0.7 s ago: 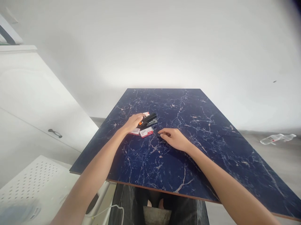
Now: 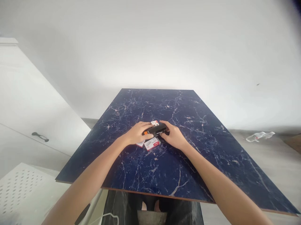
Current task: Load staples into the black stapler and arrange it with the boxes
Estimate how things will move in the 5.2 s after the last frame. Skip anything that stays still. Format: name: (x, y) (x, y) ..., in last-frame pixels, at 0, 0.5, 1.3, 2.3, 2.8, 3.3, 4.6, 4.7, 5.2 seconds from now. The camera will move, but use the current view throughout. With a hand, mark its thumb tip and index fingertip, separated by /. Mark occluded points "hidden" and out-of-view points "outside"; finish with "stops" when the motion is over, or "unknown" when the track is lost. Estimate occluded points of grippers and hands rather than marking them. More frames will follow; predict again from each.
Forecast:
strip of silver staples: hidden hidden hidden (162, 140) (165, 133) (173, 126) (167, 128) stops
left hand: (154, 135)/(155, 126) (145, 129)/(147, 127) stops
right hand: (163, 133)/(159, 122) (162, 135)/(159, 128) (176, 133)/(171, 128) (165, 139)/(163, 141) (166, 130)/(166, 135) (174, 126)/(172, 125) (170, 128)/(170, 128) (169, 130)/(168, 127) (171, 130)/(171, 128)

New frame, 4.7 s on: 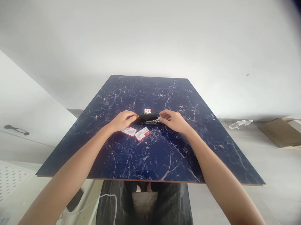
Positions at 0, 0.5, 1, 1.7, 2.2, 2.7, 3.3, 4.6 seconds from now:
black stapler with orange button: (147, 118) (147, 118) (147, 118) (145, 118) (145, 118) (145, 119) (144, 119) (155, 120)
left hand: (136, 116)/(138, 117) (136, 116)/(138, 117) (136, 116)/(138, 117) (138, 123)/(138, 118) (138, 123)/(138, 118) (138, 123)/(138, 118) (138, 124)/(141, 114) (128, 137)/(138, 124)
right hand: (161, 119)/(159, 116) (163, 118)/(162, 117) (161, 121)/(161, 122) (171, 120)/(175, 123) (166, 121)/(172, 122) (163, 122)/(171, 122) (159, 121)/(168, 123) (166, 110)/(174, 119)

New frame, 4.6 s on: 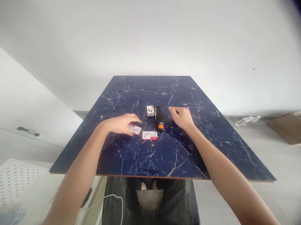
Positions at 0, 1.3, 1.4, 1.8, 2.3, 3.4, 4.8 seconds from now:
red and white staple box: (135, 129) (151, 126) (150, 126) (151, 128) (152, 126) stops
red and white staple box: (150, 136) hidden hidden hidden hidden (153, 132) (155, 131)
left hand: (134, 135)/(142, 123) (154, 136)/(157, 118) (151, 136)/(157, 117) (155, 138)/(157, 122) (154, 133)/(158, 118) (152, 118)/(154, 110) (151, 135)/(151, 119)
right hand: (170, 108)/(179, 117) (164, 115)/(172, 121) (163, 117)/(171, 124) (160, 121)/(166, 126) (157, 122)/(167, 126) (162, 116)/(168, 126) (159, 122)/(160, 114)

